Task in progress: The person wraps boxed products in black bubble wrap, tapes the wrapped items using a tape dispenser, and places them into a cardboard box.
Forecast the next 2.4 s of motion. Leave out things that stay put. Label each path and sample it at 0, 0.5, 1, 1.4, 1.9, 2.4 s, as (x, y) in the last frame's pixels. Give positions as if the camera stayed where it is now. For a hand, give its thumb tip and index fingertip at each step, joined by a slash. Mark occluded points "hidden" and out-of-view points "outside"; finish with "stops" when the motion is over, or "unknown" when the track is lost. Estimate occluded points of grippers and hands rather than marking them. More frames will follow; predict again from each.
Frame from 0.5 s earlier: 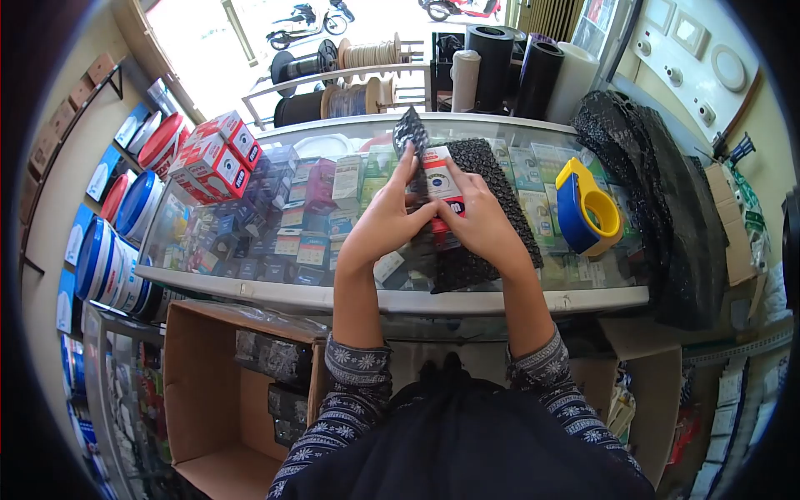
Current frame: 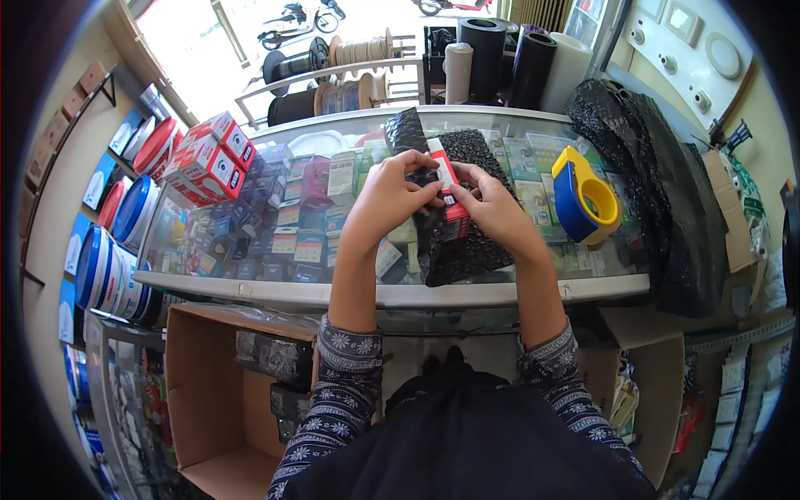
red and white product box: (446, 185) (451, 191) (450, 188) (452, 190) (458, 214) hidden
small black bubble wrap sheet: (459, 216) (473, 210) (466, 209) (461, 212) (454, 218) (439, 210)
left hand: (437, 182)/(433, 166) (452, 198)/(442, 162) (460, 203)/(418, 131) (456, 202)/(426, 127) (453, 202)/(448, 148) (438, 174)/(441, 148)
right hand: (452, 185)/(453, 165) (493, 190)/(521, 191) (471, 160)/(466, 171) (458, 168)/(463, 169) (445, 183)/(447, 181) (467, 234)/(447, 202)

